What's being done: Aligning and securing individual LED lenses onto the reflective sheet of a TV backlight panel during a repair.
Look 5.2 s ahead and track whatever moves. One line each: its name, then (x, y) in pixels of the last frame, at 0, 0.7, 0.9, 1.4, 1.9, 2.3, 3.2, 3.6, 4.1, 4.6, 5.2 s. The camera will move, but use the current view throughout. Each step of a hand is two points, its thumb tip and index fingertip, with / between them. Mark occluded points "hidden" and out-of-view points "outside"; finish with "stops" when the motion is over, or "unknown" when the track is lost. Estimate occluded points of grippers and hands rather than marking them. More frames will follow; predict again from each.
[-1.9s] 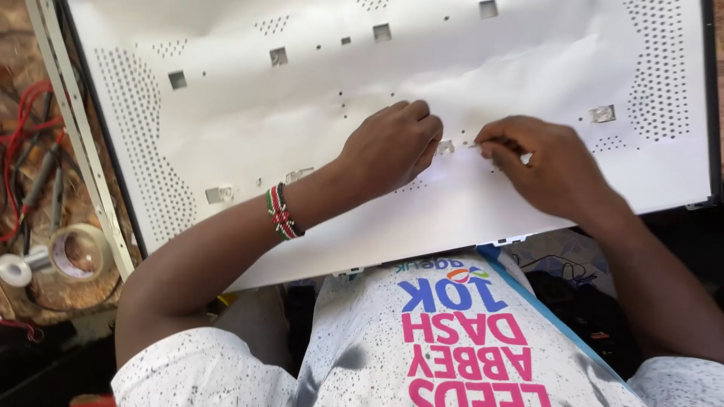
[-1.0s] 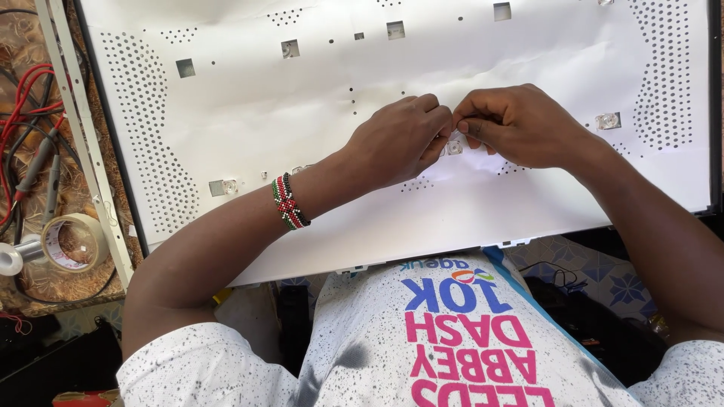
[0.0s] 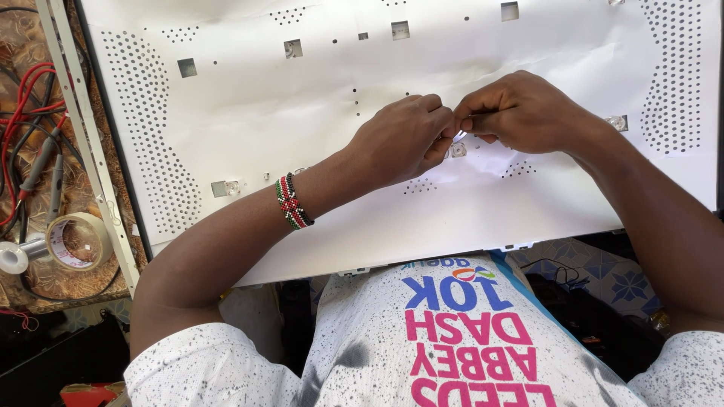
small metal blade: (462, 135) (462, 131) (461, 130) (459, 135) (465, 120) (526, 167) (505, 163) (482, 158) (534, 167) (619, 194) (639, 201)
left hand: (446, 136)/(444, 136) (450, 136)/(442, 135) (449, 138)/(446, 135) (444, 138)/(443, 135) (438, 139)/(438, 139) (486, 212)/(493, 219) (450, 139)/(435, 136) (449, 139)/(435, 128) (456, 139)/(437, 128) (480, 234)/(475, 182) (510, 308)/(510, 299)
right hand: (471, 124)/(459, 137) (469, 117)/(459, 132) (465, 120)/(456, 133) (471, 118)/(465, 138) (473, 107)/(464, 122) (541, 163)/(529, 160) (500, 174)/(487, 155) (473, 180)/(475, 170) (529, 190)/(530, 191) (596, 199)/(596, 199) (613, 207)/(610, 205)

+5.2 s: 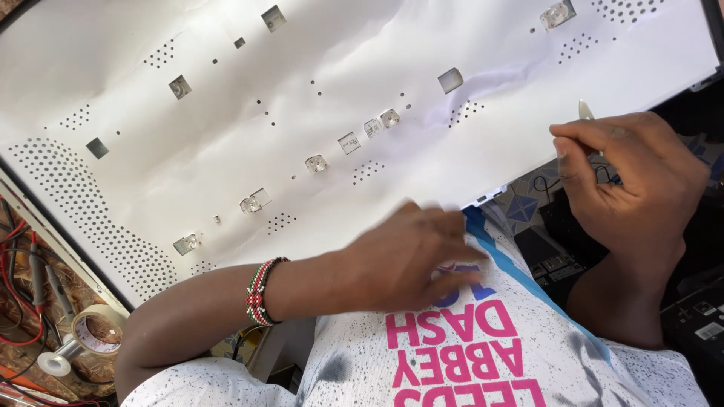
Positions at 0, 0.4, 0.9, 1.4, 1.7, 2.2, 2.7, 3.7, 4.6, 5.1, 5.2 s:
small metal blade: (587, 114) (538, 120) hidden hidden hidden hidden hidden (542, 100) hidden hidden hidden
white perforated reflective sheet: (301, 102) (301, 102) (301, 102) (301, 102) (301, 102) (301, 102) (301, 102) (294, 107) (287, 101) stops
left hand: (480, 281)/(485, 266) (490, 225)/(486, 142) (446, 155)/(436, 91) (444, 157)/(454, 98) (444, 155)/(459, 102) (443, 163)/(454, 102) (448, 221)/(438, 148) (434, 198)/(430, 153) (477, 181)/(441, 103) (513, 201)/(440, 122) (506, 211)/(454, 138)
right hand: (559, 132)/(559, 129) (525, 156)/(517, 129) (505, 135)/(496, 108) (482, 157)/(463, 132) (482, 162)/(474, 141) (476, 157)/(466, 132) (527, 186)/(507, 120) (528, 133)/(532, 118) (541, 128)/(508, 117) (539, 136)/(510, 134) (526, 157)/(508, 137)

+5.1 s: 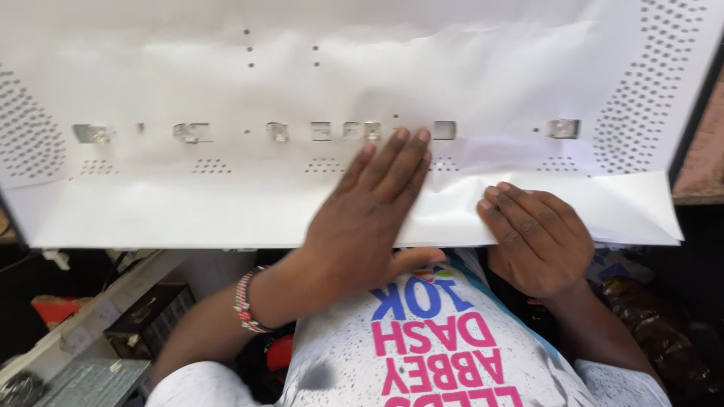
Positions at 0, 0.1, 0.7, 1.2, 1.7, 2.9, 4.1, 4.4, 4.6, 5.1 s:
left hand: (446, 260)/(430, 153) (436, 260)/(434, 174) (326, 231)/(288, 155) (336, 211)/(264, 139) (359, 170)/(284, 105) (449, 195)/(447, 123) (463, 210)/(452, 122) stops
right hand: (499, 225)/(480, 205) (479, 232)/(476, 204) (361, 237)/(359, 181) (336, 233)/(317, 178) (430, 225)/(420, 185) (482, 118)/(468, 111) (484, 108)/(474, 109) (497, 107)/(473, 111) (497, 105)/(470, 115) (495, 118)/(469, 119)

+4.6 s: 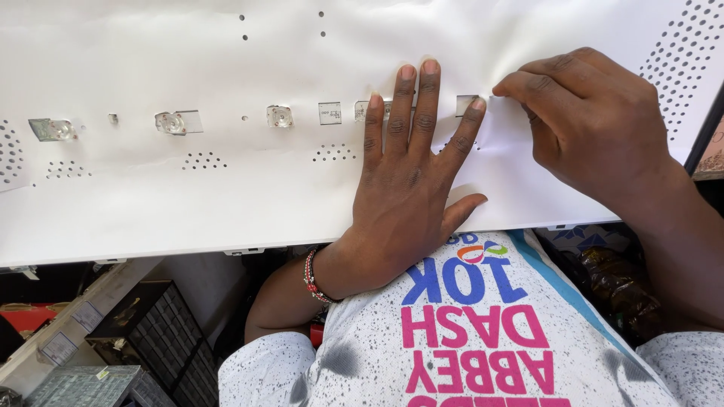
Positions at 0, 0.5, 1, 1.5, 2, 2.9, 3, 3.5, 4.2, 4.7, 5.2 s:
small metal blade: (496, 95) (489, 96) (486, 98) hidden hidden (509, 99) (511, 98) (503, 99) (520, 106) (516, 103) (506, 100)
left hand: (489, 195)/(483, 100) (484, 193)/(484, 99) (481, 194)/(485, 102) (484, 195)/(485, 107) (487, 194)/(488, 108) (481, 197)/(485, 107) (483, 197)/(486, 107) (484, 195)/(486, 107) (454, 195)/(472, 101) (479, 107)/(504, 92) (500, 95)/(496, 97)
right hand: (533, 76)/(502, 89) (530, 91)/(500, 93) (517, 86)/(497, 91) (533, 110)/(501, 98) (537, 118)/(501, 98) (522, 105)/(517, 90) (528, 102)/(517, 90) (520, 104)/(514, 99) (526, 110)/(525, 90) (526, 109)/(521, 104) (517, 112)/(518, 104)

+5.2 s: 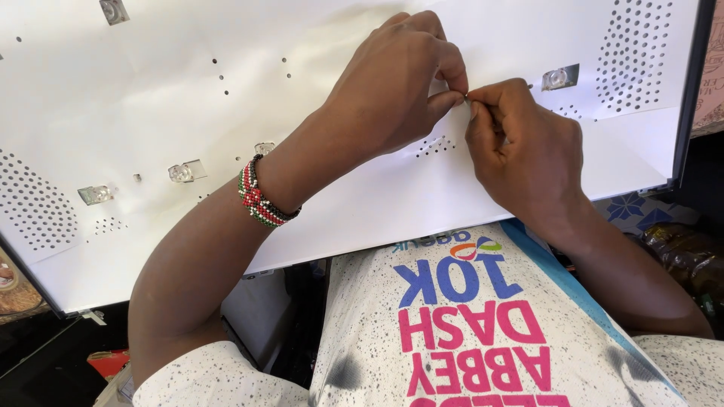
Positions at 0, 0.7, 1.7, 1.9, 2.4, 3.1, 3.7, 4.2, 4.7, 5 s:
small metal blade: (468, 98) (469, 110) (466, 118) (467, 118) (486, 105) (465, 102) (467, 108) (467, 108) (483, 104) (456, 117)
left hand: (462, 95)/(459, 97) (457, 94)/(458, 90) (459, 92)/(461, 97) (461, 93)/(463, 98) (454, 102)/(455, 96) (454, 104)/(454, 99) (452, 103)/(450, 100) (450, 101)/(446, 102) (446, 105)/(448, 97) (434, 119)/(446, 90)
right hand: (481, 107)/(481, 100) (478, 108)/(474, 109) (470, 114)/(474, 119) (472, 117)/(475, 120) (481, 104)/(488, 96) (479, 106)/(475, 100) (482, 105)/(480, 104) (480, 106)/(482, 104) (493, 99)/(496, 98) (470, 125)/(466, 117)

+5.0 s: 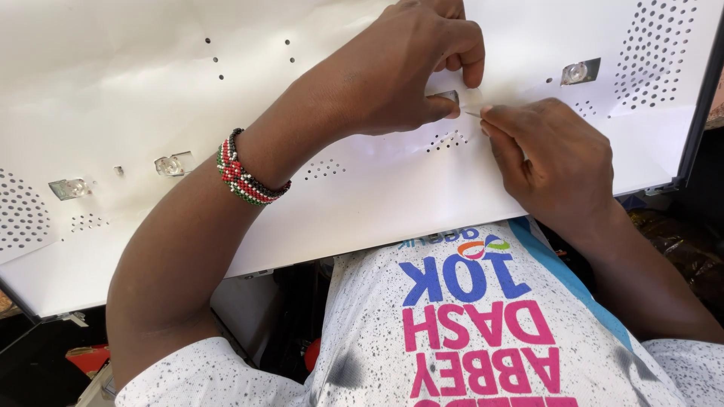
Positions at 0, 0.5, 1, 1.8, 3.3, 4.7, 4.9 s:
small metal blade: (475, 114) (471, 112) (467, 109) (469, 109) (516, 109) (466, 118) (465, 117)
left hand: (450, 115)/(467, 85) (450, 115)/(459, 86) (447, 121)/(443, 119) (448, 122)/(441, 118) (456, 97)/(467, 94) (459, 90)/(465, 99) (457, 88)/(464, 97)
right hand: (489, 124)/(486, 115) (478, 122)/(481, 113) (480, 125)/(476, 110) (480, 122)/(478, 111) (518, 111)/(518, 104) (461, 123)/(489, 125) (460, 123)/(487, 128)

